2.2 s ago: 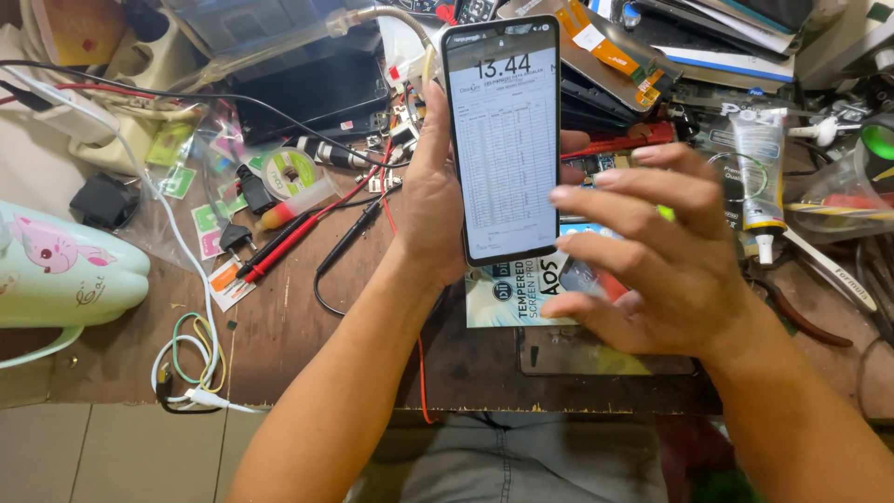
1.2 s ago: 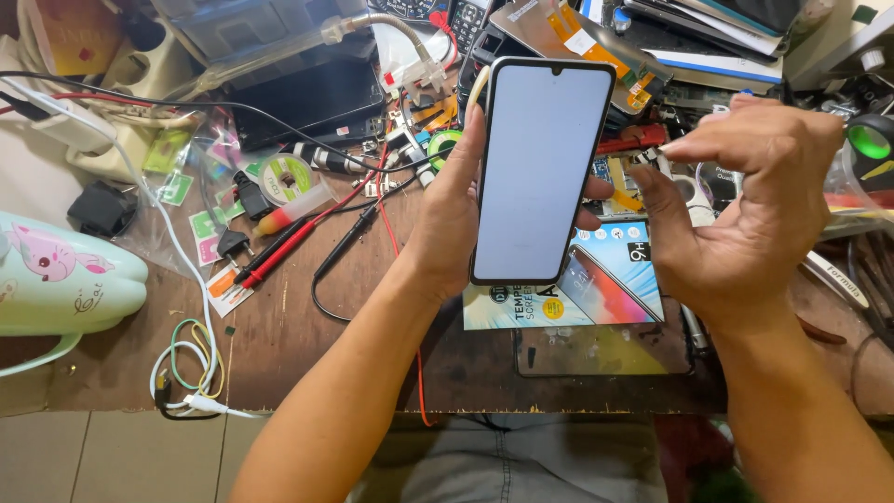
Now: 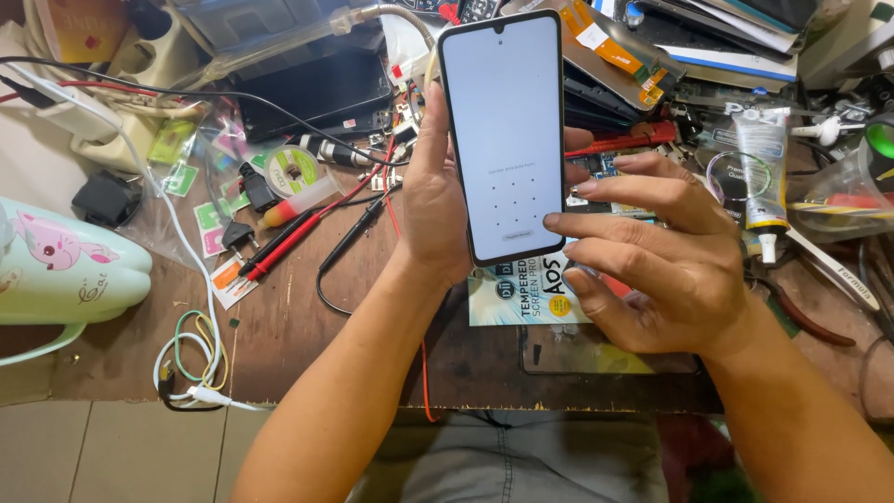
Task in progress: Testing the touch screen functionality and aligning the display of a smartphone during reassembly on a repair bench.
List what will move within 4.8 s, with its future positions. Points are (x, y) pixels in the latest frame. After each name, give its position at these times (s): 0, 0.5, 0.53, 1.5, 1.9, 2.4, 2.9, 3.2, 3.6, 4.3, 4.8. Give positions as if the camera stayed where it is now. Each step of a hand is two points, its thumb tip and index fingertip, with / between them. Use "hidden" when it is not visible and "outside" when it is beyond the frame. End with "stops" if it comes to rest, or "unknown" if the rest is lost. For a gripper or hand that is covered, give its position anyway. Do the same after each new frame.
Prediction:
black-screen smartphone with silver frame: (507, 138) (484, 126) (483, 126) (524, 152) (540, 161) (545, 161) (536, 158) (537, 156) (520, 147) stops
left hand: (434, 90)/(566, 109) (404, 84)/(533, 85) (403, 84)/(534, 86) (455, 97)/(577, 111) (471, 108)/(571, 126) (479, 105)/(562, 133) (469, 103)/(566, 121) (468, 100)/(574, 117) (443, 92)/(579, 126) (441, 92)/(571, 108) (444, 92)/(574, 105)
right hand: (574, 268)/(561, 250) (564, 271)/(557, 258) (565, 272)/(559, 259) (592, 255)/(585, 240) (566, 274)/(560, 257) (610, 234)/(621, 213) (555, 272)/(550, 254) (533, 271)/(535, 250) (530, 295)/(537, 281) (599, 250)/(610, 238) (620, 219)/(625, 216)

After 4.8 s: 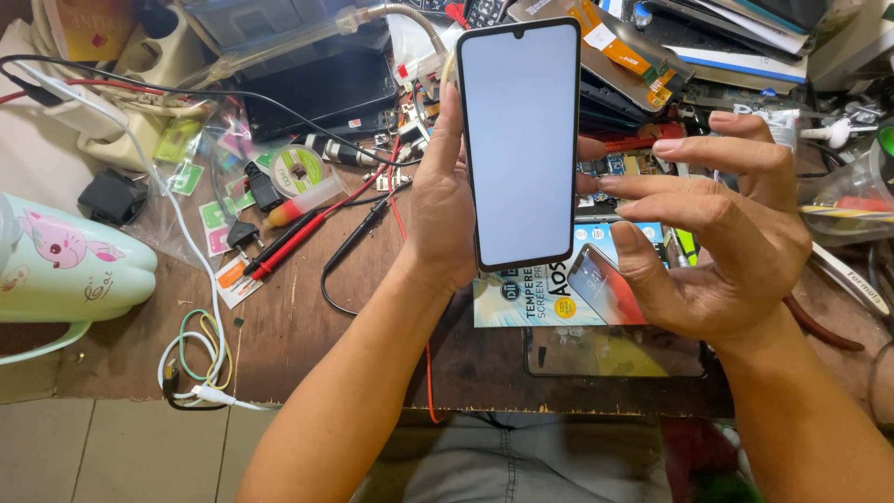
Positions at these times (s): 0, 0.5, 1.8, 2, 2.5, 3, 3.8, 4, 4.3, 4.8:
black-screen smartphone with silver frame: (521, 144) (521, 143) (517, 140) (519, 142) (500, 137) stops
left hand: (448, 90)/(578, 103) (449, 88)/(569, 99) (446, 86)/(573, 109) (448, 87)/(577, 112) (419, 85)/(553, 95) (413, 86)/(535, 84) (418, 84)/(540, 87) stops
right hand: (624, 218)/(629, 215) (637, 199)/(650, 202) (618, 188)/(634, 184) (616, 189)/(634, 184) (607, 254)/(605, 240) (588, 285)/(578, 276) (597, 269)/(592, 265) stops

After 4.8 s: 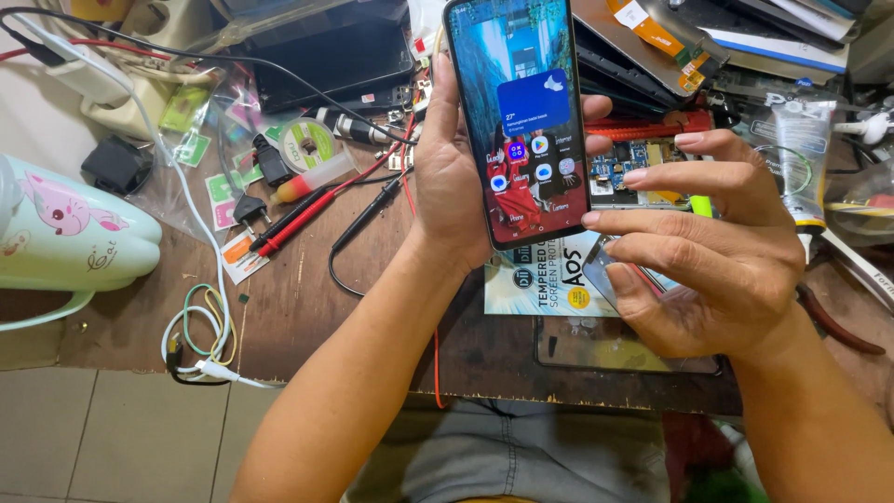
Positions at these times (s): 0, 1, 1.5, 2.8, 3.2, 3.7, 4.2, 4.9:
black-screen smartphone with silver frame: (518, 115) (541, 132) (542, 131) (516, 122) (518, 124) (552, 124) (554, 133) (555, 138)
left hand: (437, 59)/(570, 67) (442, 75)/(568, 83) (450, 79)/(572, 90) (415, 72)/(573, 75) (418, 72)/(571, 68) (473, 70)/(609, 71) stops
right hand: (620, 262)/(610, 261) (699, 202)/(710, 195) (687, 204)/(693, 199) (624, 281)/(611, 263) (609, 283)/(598, 265) (674, 222)/(672, 221) (667, 196)/(691, 182) (656, 181)/(682, 178)

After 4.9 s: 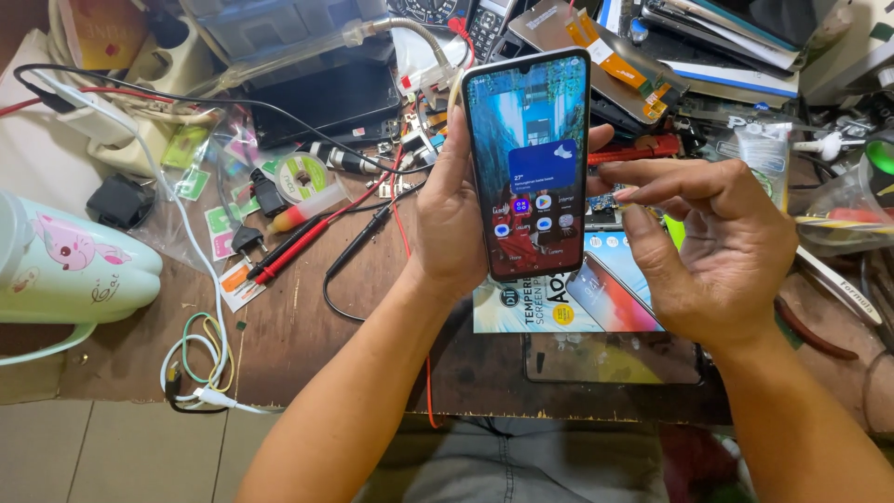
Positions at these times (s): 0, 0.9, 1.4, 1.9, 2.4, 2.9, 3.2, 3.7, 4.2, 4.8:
black-screen smartphone with silver frame: (531, 166) (520, 157) (519, 157) (563, 189) (538, 169) (529, 164) (526, 159) (487, 139) (494, 141) (522, 166)
left hand: (455, 111)/(576, 104) (445, 112)/(565, 97) (444, 110)/(569, 105) (499, 122)/(587, 146) (466, 107)/(589, 118) (457, 105)/(580, 110) (453, 103)/(573, 98) (406, 97)/(523, 72) (416, 95)/(525, 73) (444, 109)/(564, 100)
right hand: (623, 204)/(646, 200) (622, 214)/(639, 201) (586, 269)/(588, 253) (623, 240)/(630, 225) (627, 221)/(632, 223) (625, 218)/(630, 221) (620, 219)/(626, 222) (572, 307)/(569, 290) (598, 260)/(595, 253) (617, 225)/(633, 205)

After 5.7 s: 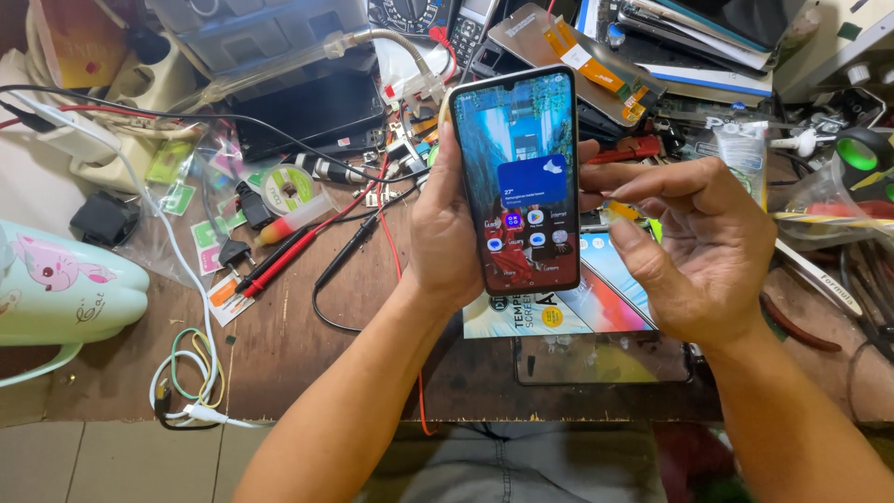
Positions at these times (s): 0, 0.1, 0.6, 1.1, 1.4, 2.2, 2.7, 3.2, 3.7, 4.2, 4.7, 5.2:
black-screen smartphone with silver frame: (521, 179) (522, 179) (521, 179) (488, 165) (512, 162) (518, 200) (580, 257) (552, 280) (552, 277) (547, 278) (554, 280) (560, 272)
left hand: (444, 127)/(563, 118) (445, 127)/(564, 117) (442, 129)/(561, 116) (380, 149)/(506, 97) (387, 132)/(500, 77) (410, 165)/(456, 136) (264, 184)/(392, 91) (278, 153)/(387, 103) (425, 134)/(492, 139) (523, 148)/(541, 170) (502, 356)/(480, 251) (492, 335)/(456, 236)
right hand: (616, 222)/(627, 197) (618, 221)/(632, 197) (615, 208)/(633, 195) (561, 246)/(559, 210) (601, 203)/(588, 181) (557, 278)/(558, 160) (607, 318)/(585, 203) (569, 333)/(548, 232) (571, 344)/(547, 230) (562, 338)/(542, 229) (593, 340)/(585, 229) (595, 321)/(603, 218)

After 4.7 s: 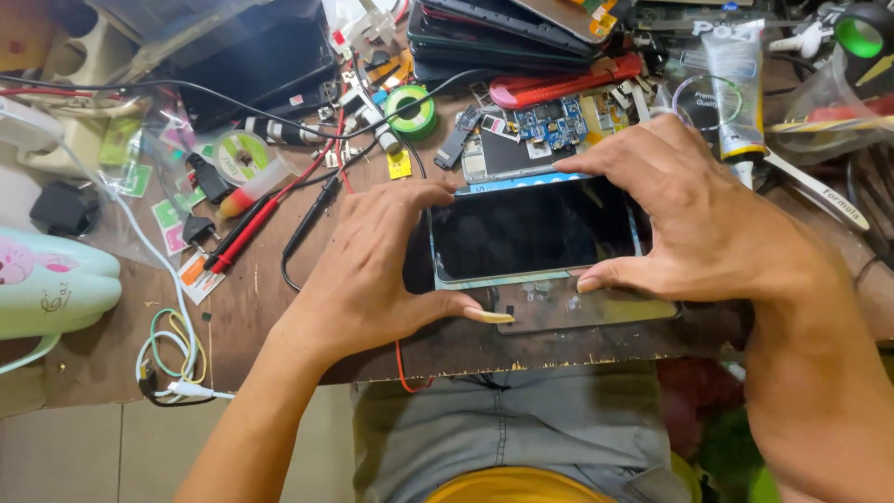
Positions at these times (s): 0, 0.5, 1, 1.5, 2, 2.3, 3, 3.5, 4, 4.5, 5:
left hand: (482, 316)/(449, 207) (471, 295)/(424, 194) (474, 295)/(421, 198) (473, 292)/(425, 199) (473, 289)/(425, 198) (473, 283)/(426, 195) (469, 277)/(426, 193) (470, 277)/(424, 201) (475, 286)/(424, 194) stops
right hand: (580, 290)/(564, 171) (579, 270)/(579, 156) (584, 275)/(577, 158) (577, 277)/(569, 171) (586, 275)/(576, 171) (587, 273)/(575, 154) (586, 271)/(580, 148) (586, 269)/(583, 153) (589, 272)/(582, 150) stops

